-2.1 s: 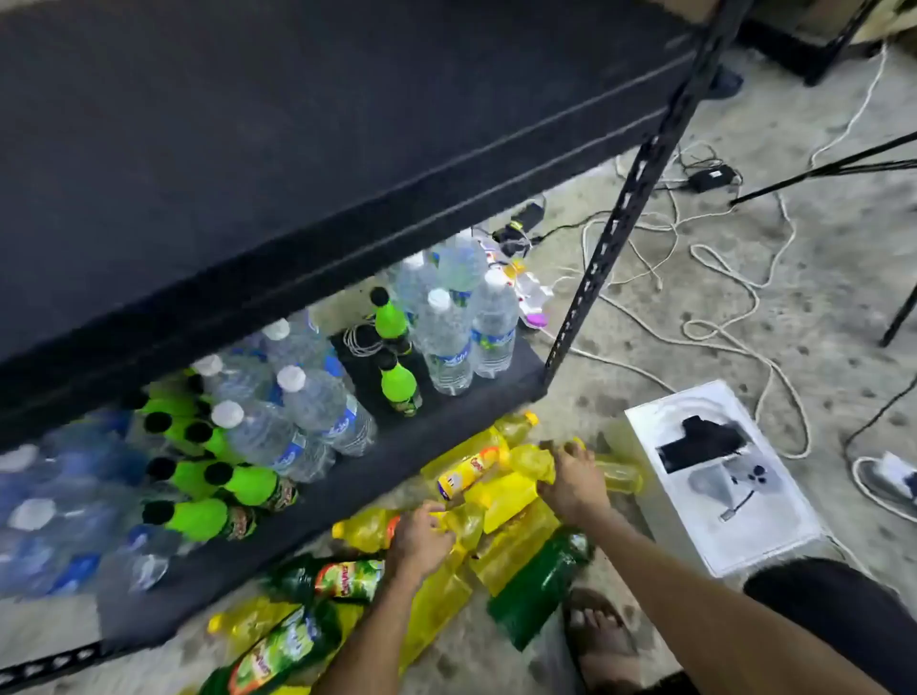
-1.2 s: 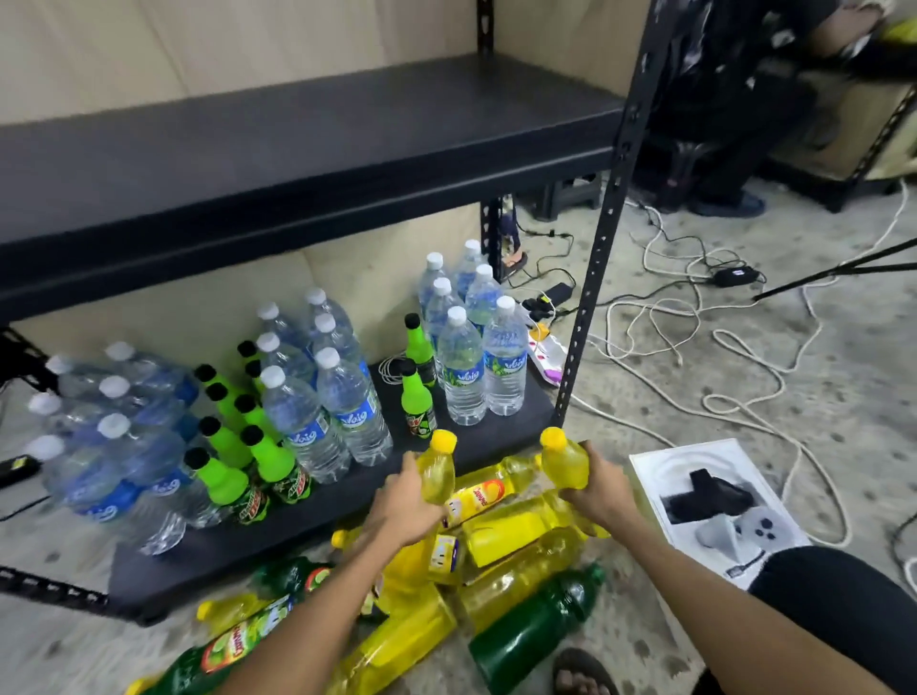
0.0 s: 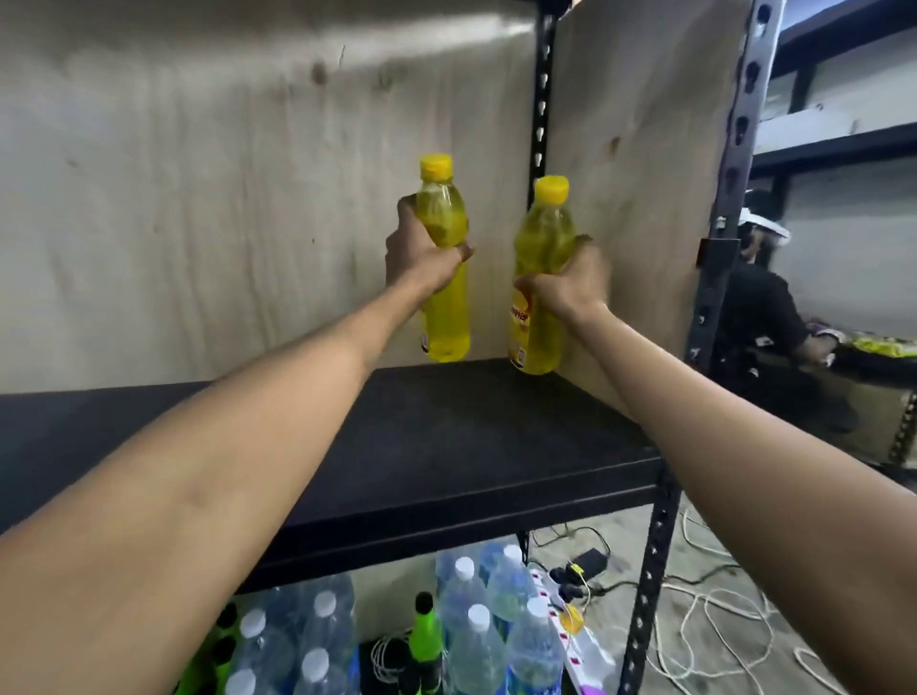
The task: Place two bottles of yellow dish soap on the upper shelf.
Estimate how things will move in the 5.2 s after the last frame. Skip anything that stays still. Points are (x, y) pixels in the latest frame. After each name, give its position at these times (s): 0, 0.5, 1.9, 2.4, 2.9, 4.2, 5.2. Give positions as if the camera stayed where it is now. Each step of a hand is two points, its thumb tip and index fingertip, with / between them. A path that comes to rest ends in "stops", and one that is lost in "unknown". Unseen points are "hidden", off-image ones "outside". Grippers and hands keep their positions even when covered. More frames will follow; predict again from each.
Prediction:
yellow dish soap bottle: (443, 261) (424, 290) (412, 298) stops
yellow dish soap bottle: (542, 277) (520, 288) stops
yellow dish soap bottle: outside outside outside outside outside outside (275, 288)
yellow dish soap bottle: outside outside outside outside outside outside (447, 294)
left hand: (476, 242)/(424, 206) (453, 267)/(401, 236) outside outside outside outside (339, 306)/(267, 237)
right hand: (513, 276)/(557, 255) (493, 282)/(531, 262) outside outside outside outside (393, 336)/(480, 273)

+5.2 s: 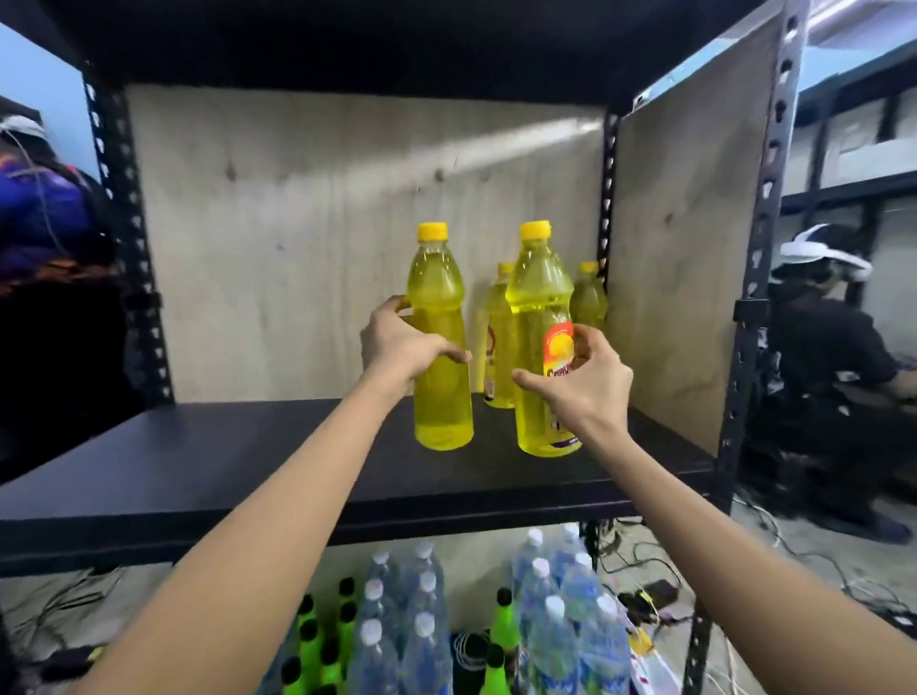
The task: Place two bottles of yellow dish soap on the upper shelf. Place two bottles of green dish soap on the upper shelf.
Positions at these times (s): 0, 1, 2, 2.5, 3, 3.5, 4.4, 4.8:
yellow dish soap bottle: (438, 338) (445, 340) (472, 405) stops
yellow dish soap bottle: (543, 341) (526, 349) stops
labelled green dish soap bottle: outside outside outside outside outside outside (294, 597) (446, 334)
labelled green dish soap bottle: outside outside outside outside outside outside (504, 553) (593, 345)
left hand: (478, 350)/(425, 304) (457, 383)/(418, 347) outside outside outside outside (349, 663)/(277, 563) (492, 373)/(437, 322)
right hand: (511, 369)/(566, 326) (500, 381)/(554, 348) outside outside outside outside outside/(515, 557) (557, 431)/(614, 357)

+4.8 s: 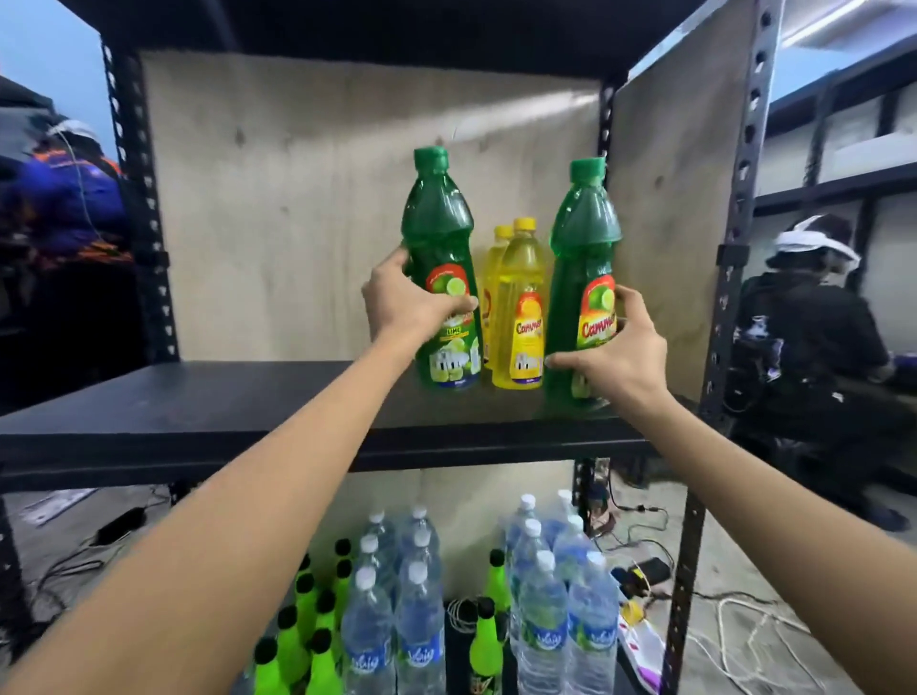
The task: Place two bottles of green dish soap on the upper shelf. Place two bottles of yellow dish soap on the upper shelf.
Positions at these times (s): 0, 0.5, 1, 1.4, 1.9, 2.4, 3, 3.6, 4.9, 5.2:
labelled green dish soap bottle: (441, 269) (452, 302) stops
labelled green dish soap bottle: (582, 284) (587, 305) (588, 305) (591, 318) stops
large yellow dish soap bottle: outside outside outside outside outside outside outside outside (399, 291) (399, 303)
large yellow dish soap bottle: outside outside outside outside outside outside outside outside (537, 286) (535, 306)
left hand: (483, 301)/(433, 257) (483, 319)/(446, 291) (475, 347)/(432, 313) (422, 413)/(412, 379) outside outside outside outside (436, 306)/(371, 266) (430, 325)/(374, 283)
right hand: (544, 359)/(600, 293) (556, 351)/(609, 312) (558, 362)/(610, 318) (552, 415)/(588, 367) outside outside outside outside (497, 316)/(563, 283) (496, 335)/(558, 303)

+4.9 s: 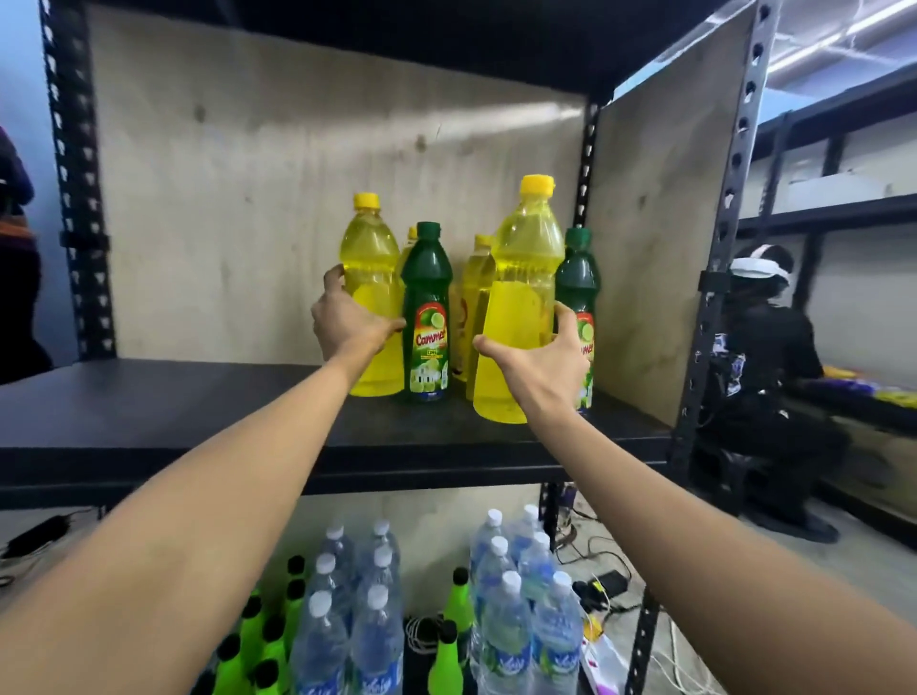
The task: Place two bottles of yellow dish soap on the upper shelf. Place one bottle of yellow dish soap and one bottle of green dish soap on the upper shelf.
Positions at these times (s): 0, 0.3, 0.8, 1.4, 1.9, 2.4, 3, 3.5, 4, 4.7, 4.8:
large yellow dish soap bottle: (371, 297) (370, 309) (370, 308) (368, 315) stops
large yellow dish soap bottle: (519, 301) (515, 320) (515, 323) (509, 334) stops
yellow dish soap bottle: outside outside outside outside outside outside outside outside (418, 457) (448, 322) (443, 325)
large green dish soap bottle: hidden hidden hidden outside outside outside outside outside (635, 548) (638, 330) (637, 331)
left hand: (411, 315)/(342, 268) (403, 335)/(345, 286) (398, 372)/(343, 325) (443, 554)/(454, 504) outside outside outside outside (420, 499)/(390, 440) (463, 334)/(419, 311) (461, 337)/(414, 316)
right hand: (478, 332)/(547, 300) (475, 350)/(539, 319) (473, 355)/(545, 329) (553, 659)/(590, 621) outside outside outside outside (588, 546)/(640, 510) (608, 335)/(654, 316) (608, 335)/(655, 316)

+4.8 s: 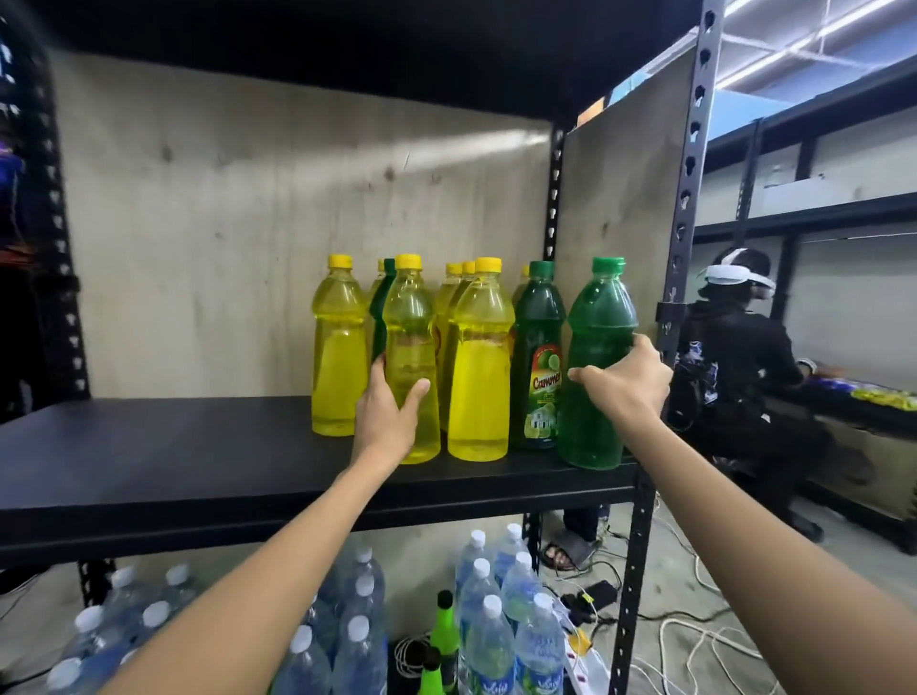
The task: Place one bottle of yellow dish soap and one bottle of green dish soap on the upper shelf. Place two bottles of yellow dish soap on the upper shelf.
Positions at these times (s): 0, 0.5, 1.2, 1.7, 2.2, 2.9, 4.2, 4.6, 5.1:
yellow dish soap bottle: outside outside outside outside outside outside (266, 335) (283, 354) (287, 354)
large yellow dish soap bottle: outside outside outside outside outside outside (388, 368) (353, 361) (344, 370)
left hand: (426, 375)/(381, 353) (436, 417)/(383, 370) outside outside outside outside (294, 354)/(234, 323) (303, 366)/(256, 338) (299, 407)/(252, 360)
right hand: (569, 368)/(615, 347) (572, 397)/(626, 364) outside outside outside outside (342, 387)/(435, 329) (305, 367)/(381, 342) (307, 378)/(382, 344)

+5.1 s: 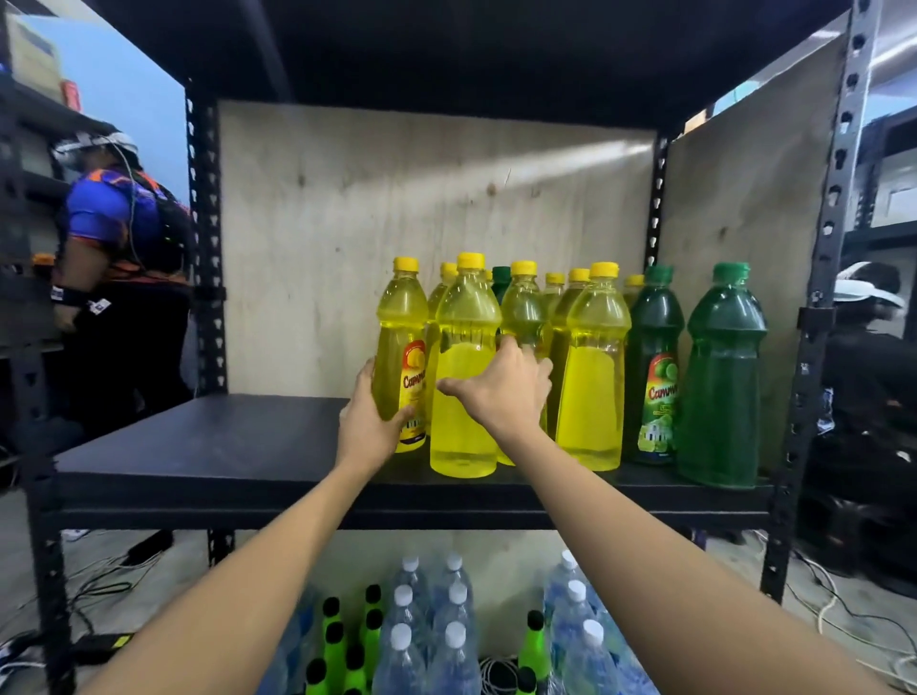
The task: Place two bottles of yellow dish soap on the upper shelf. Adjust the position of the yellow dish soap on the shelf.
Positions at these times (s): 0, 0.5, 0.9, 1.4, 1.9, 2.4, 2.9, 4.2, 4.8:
yellow dish soap bottle: (403, 355) (404, 350) (396, 352) (374, 347) (359, 344) (322, 324) (288, 325) (267, 320) (267, 320)
left hand: (416, 405)/(375, 359) (427, 433)/(373, 388) (424, 418)/(370, 386) (404, 422)/(381, 394) (388, 429)/(352, 386) (349, 397)/(315, 359) (299, 390)/(280, 357) (316, 388)/(305, 366) (507, 437)/(434, 388)
right hand: (434, 374)/(499, 346) (426, 341)/(434, 289) (389, 297)/(389, 249) (393, 303)/(411, 235) (352, 341)/(390, 291) (311, 311)/(344, 275) (275, 315)/(311, 279) (301, 354)/(308, 324) (439, 311)/(486, 264)

